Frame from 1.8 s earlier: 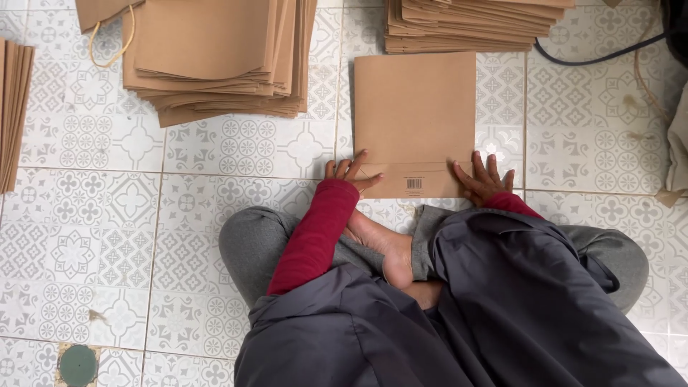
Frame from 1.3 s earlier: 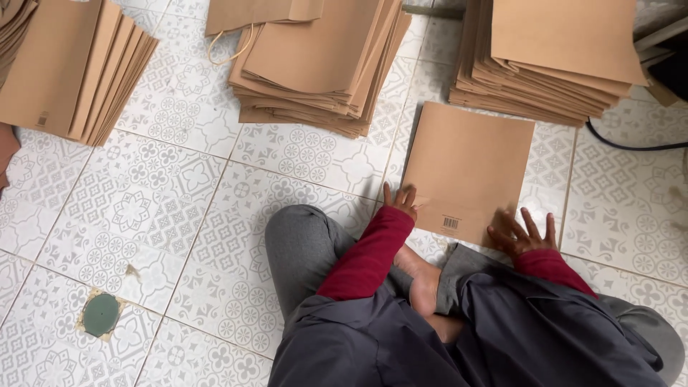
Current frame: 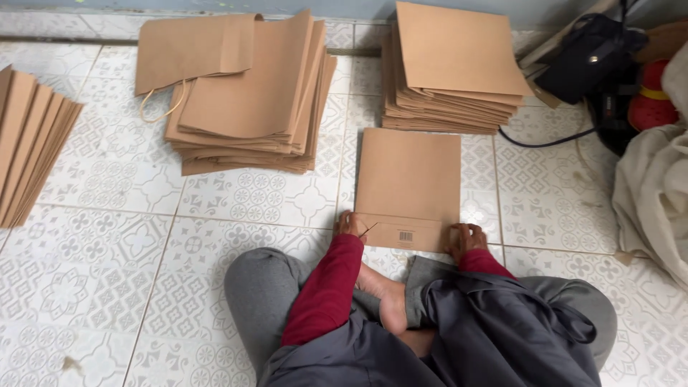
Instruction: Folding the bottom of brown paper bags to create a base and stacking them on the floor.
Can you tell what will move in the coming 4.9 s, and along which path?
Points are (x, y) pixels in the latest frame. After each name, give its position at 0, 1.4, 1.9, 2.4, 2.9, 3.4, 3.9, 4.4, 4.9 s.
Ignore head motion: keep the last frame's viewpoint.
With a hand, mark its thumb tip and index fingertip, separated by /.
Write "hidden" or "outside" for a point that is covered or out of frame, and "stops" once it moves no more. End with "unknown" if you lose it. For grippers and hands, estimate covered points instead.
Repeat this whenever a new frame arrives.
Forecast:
brown paper bag: (409, 189) (411, 134) (431, 140) (468, 140) (494, 147) outside (463, 21) stops
left hand: (365, 237)/(355, 211) (343, 204)/(336, 203) (383, 211)/(382, 209) (411, 223)/(412, 227) (440, 208)/(445, 215) (432, 30)/(416, 2) (408, 66)/(399, 35) (434, 68)/(415, 28) (426, 65)/(410, 32)
right hand: (447, 248)/(452, 225) (466, 220)/(475, 207) (443, 224)/(441, 223) (433, 224)/(432, 216) (553, 167)/(561, 142) (594, 7)/outside (511, 62)/(566, 43) (516, 58)/(541, 51) (514, 56)/(537, 50)

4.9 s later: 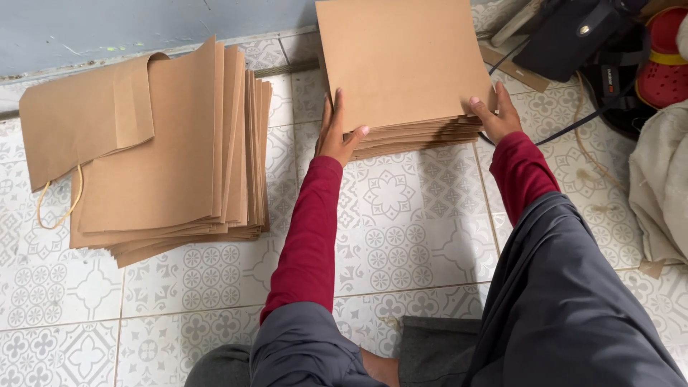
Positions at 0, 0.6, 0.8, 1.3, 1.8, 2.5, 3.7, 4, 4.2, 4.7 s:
brown paper bag: (402, 59) (418, 53) stops
brown paper bag: (156, 153) (156, 153) (156, 153) (180, 155) (144, 168) (377, 227) (411, 246) (407, 252) (408, 250) (406, 246)
left hand: (367, 127)/(341, 89) (182, 154)/(137, 130) (142, 214)/(103, 198) (192, 239)/(178, 218) (80, 243)/outside (464, 355)/(430, 359) (387, 373)/(383, 349) (409, 386)/(402, 364) (405, 376)/(412, 359) (406, 371)/(414, 361)
right hand: (470, 95)/(496, 81) (422, 83)/(450, 39) (297, 128)/(295, 88) (227, 196)/(203, 196) (170, 186)/(137, 177) (458, 330)/(457, 334) (449, 372)/(439, 348) (454, 386)/(451, 378) outside outside/(452, 384)

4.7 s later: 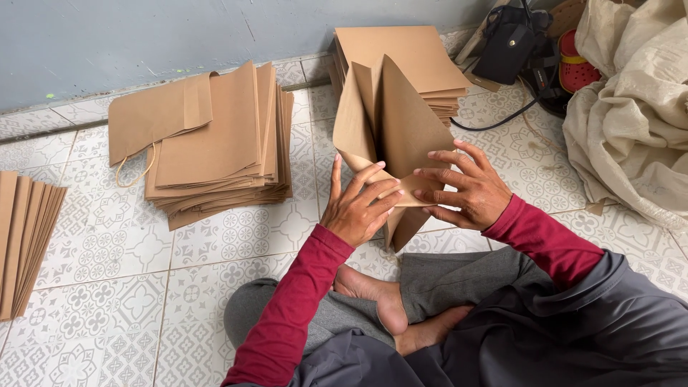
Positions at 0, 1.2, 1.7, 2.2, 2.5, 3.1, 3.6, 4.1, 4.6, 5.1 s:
brown paper bag: (392, 148) (398, 147) (389, 144) (385, 142) (387, 141) (395, 142) (396, 144) (412, 155) (409, 175) (409, 165)
left hand: (393, 202)/(398, 195) (400, 199)/(401, 203) (386, 201)/(387, 205) (391, 198)/(389, 203) (409, 201)/(407, 205) (421, 214)/(408, 202) (395, 210)/(402, 203) (377, 167)/(368, 158) (373, 167)/(377, 165) (359, 179)/(363, 181)
right hand: (421, 207)/(423, 197) (405, 201)/(411, 200) (424, 193)/(433, 199) (424, 184)/(433, 194) (415, 203)/(425, 188) (415, 202)/(421, 183) (416, 189)/(413, 193) (406, 204)/(396, 193) (374, 152)/(380, 148) (382, 135)/(388, 133)

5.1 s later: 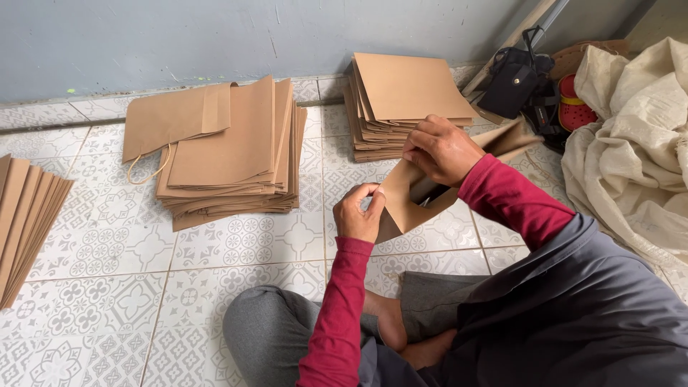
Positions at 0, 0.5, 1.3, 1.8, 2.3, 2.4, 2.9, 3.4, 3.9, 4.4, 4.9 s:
brown paper bag: (432, 183) (423, 169) (402, 166) (401, 178) (404, 171) (401, 171) (405, 171) (411, 169) (428, 169) (412, 170) (419, 174)
left hand: (380, 192)/(383, 195) (350, 150)/(341, 129) (411, 219)/(400, 212) (392, 214)/(376, 215) (402, 224)/(399, 207) (401, 225)/(399, 210) (402, 224)/(402, 223) (404, 222)/(405, 222) (402, 223)/(405, 228) (397, 220)/(396, 221) (408, 227)/(411, 231)
right hand: (406, 153)/(412, 152) (455, 152)/(458, 150) (421, 226)/(399, 164) (431, 222)/(404, 206) (430, 203)/(429, 199) (423, 232)/(435, 209) (427, 222)/(428, 220) (410, 223)/(413, 219) (411, 222)/(414, 224) (432, 212)/(440, 217) (435, 219)/(428, 205)

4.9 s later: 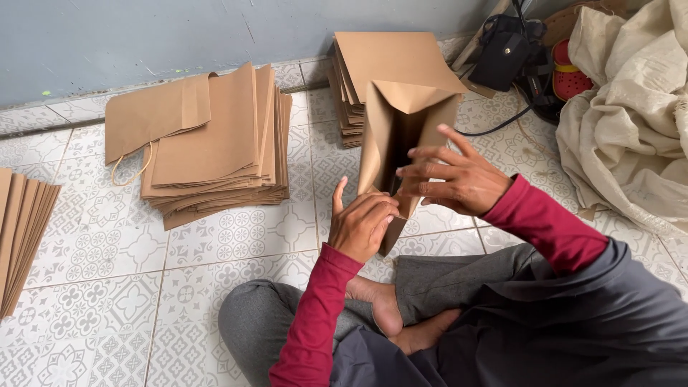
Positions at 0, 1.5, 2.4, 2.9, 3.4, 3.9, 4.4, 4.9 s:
brown paper bag: (400, 156) (396, 158) (414, 181) (393, 165) (396, 188) (385, 206) (385, 208) (384, 214)
left hand: (393, 211)/(396, 215) (383, 191)/(375, 176) (373, 177)/(378, 180) (336, 181)/(346, 178) (327, 204)/(337, 195) (342, 263)/(348, 234) (339, 256)/(349, 239) (343, 262)/(348, 250)
right hand: (418, 201)/(410, 187) (412, 190)/(419, 186) (367, 166)/(377, 163) (400, 118)/(401, 97) (464, 172)/(455, 155) (440, 243)/(428, 216) (433, 243)/(425, 229) (442, 246)/(430, 232)

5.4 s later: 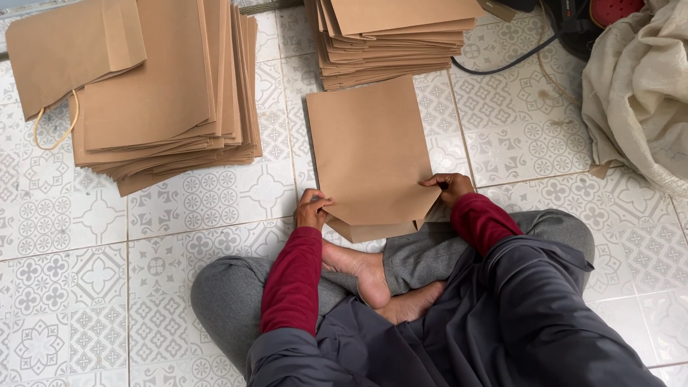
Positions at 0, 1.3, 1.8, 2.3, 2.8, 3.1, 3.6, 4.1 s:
brown paper bag: (370, 157) (368, 167) stops
left hand: (325, 207)/(334, 202) (324, 210)/(322, 214) (335, 212)/(330, 218) (336, 222)/(336, 219) (332, 214)/(326, 216) (333, 213)/(325, 215) (331, 219)/(322, 223) (328, 223)/(319, 215)
right hand: (437, 192)/(420, 184) (430, 190)/(431, 193) (429, 196)/(427, 193) (435, 202)/(421, 201) (423, 196)/(430, 184) (424, 194)/(433, 179) (428, 201)/(437, 185) (426, 194)/(436, 169)

